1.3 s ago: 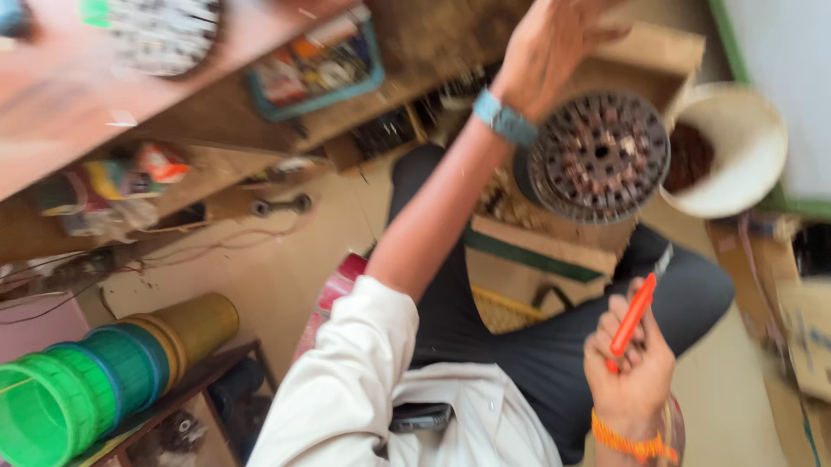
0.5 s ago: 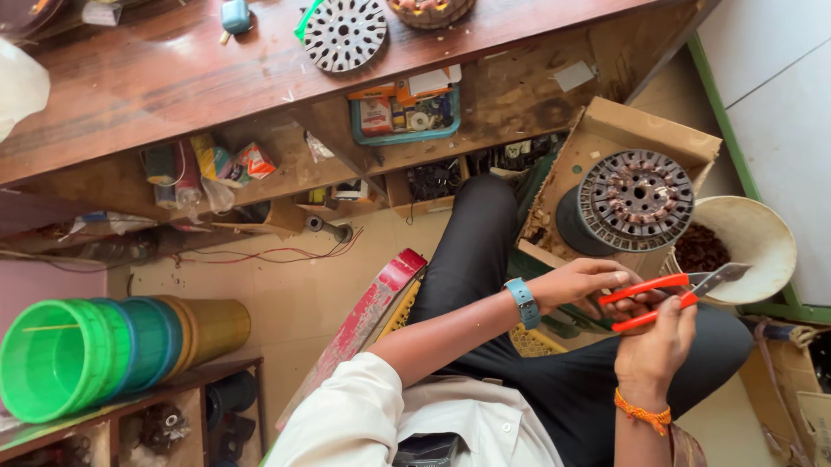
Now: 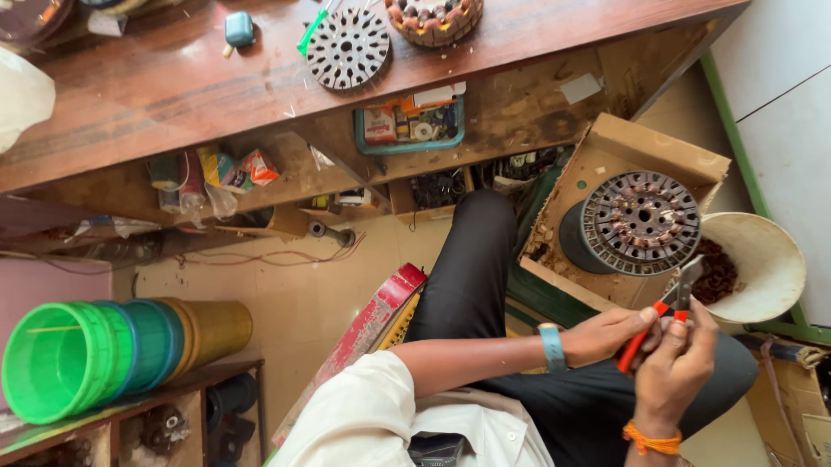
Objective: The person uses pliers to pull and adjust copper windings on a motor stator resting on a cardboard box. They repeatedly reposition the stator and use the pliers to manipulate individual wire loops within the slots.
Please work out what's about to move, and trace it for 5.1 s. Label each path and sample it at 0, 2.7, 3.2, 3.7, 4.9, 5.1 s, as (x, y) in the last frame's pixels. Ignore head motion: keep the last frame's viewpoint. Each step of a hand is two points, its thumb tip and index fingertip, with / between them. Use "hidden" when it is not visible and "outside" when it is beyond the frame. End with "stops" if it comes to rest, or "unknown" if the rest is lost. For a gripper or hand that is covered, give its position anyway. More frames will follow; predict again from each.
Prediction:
orange-handled cutting pliers: (675, 302) (621, 309) (621, 296) (620, 291) (631, 314) (633, 326)
motor stator with copper windings: (641, 221) hidden hidden (637, 251) (646, 288) (647, 291)
right hand: (680, 322)/(686, 305) (647, 332)/(645, 309) (648, 324)/(644, 303) (671, 328)/(638, 306) (616, 342)/(595, 345) (613, 348)/(599, 357)

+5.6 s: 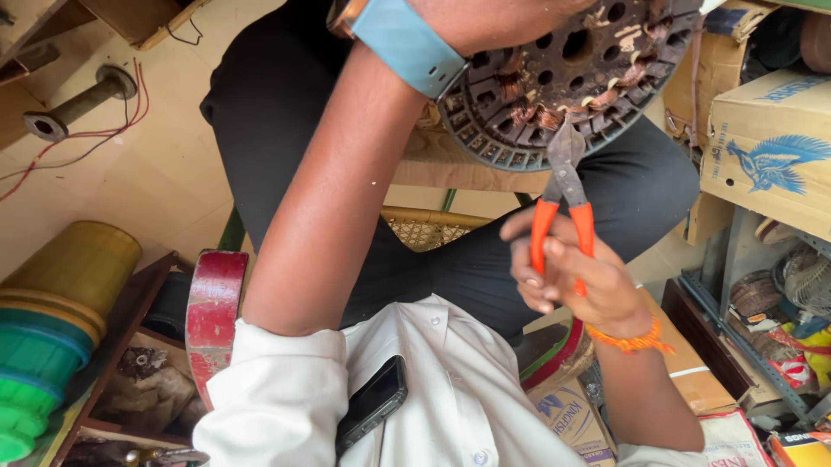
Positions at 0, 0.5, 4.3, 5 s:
orange-handled cutting pliers: (565, 182) (718, 245) (538, 117) (559, 151)
right hand: (550, 241)/(508, 229) (715, 292)/(670, 230) (565, 146)/(581, 131) (584, 162)/(588, 130)

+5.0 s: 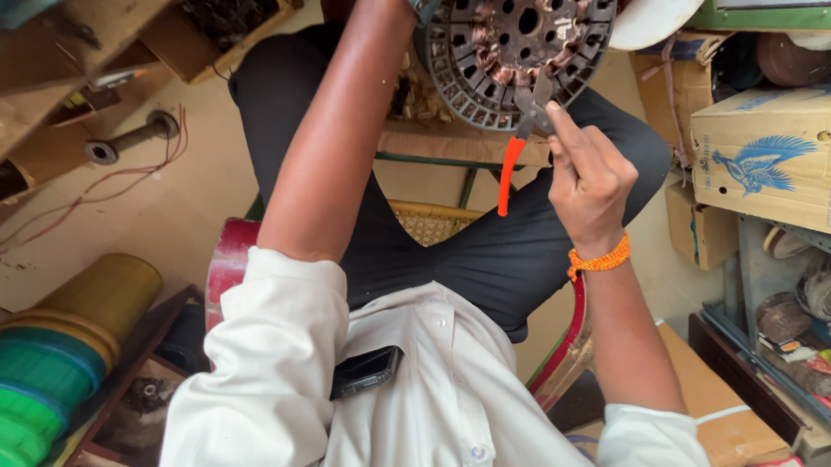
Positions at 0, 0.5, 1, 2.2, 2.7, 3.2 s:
orange-handled cutting pliers: (534, 119) (531, 111) (524, 97) (519, 135) (588, 210) (673, 154)
right hand: (557, 130)/(554, 95) (552, 170)/(565, 106) (570, 149)/(546, 109) (503, 180)/(492, 190) (554, 217)/(531, 209) (683, 187)/(674, 119)

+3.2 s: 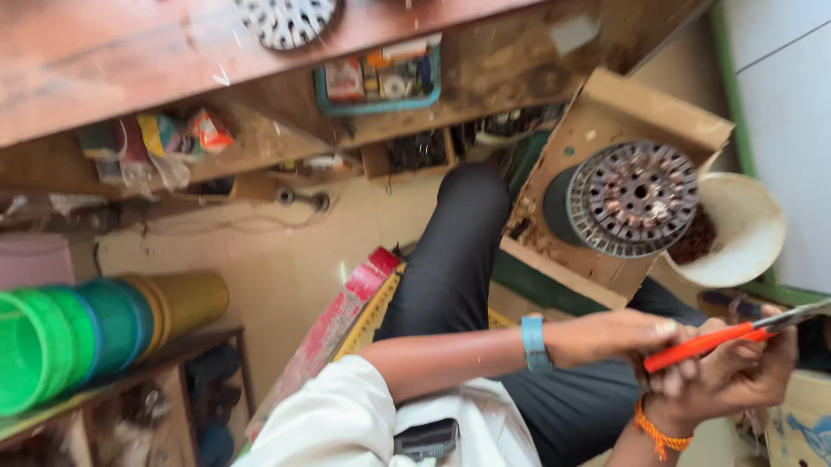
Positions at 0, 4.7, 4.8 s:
orange-handled cutting pliers: (747, 332) (585, 276) (589, 274)
right hand: (755, 350)/(747, 311) (614, 318)/(597, 307) (619, 324)/(598, 304)

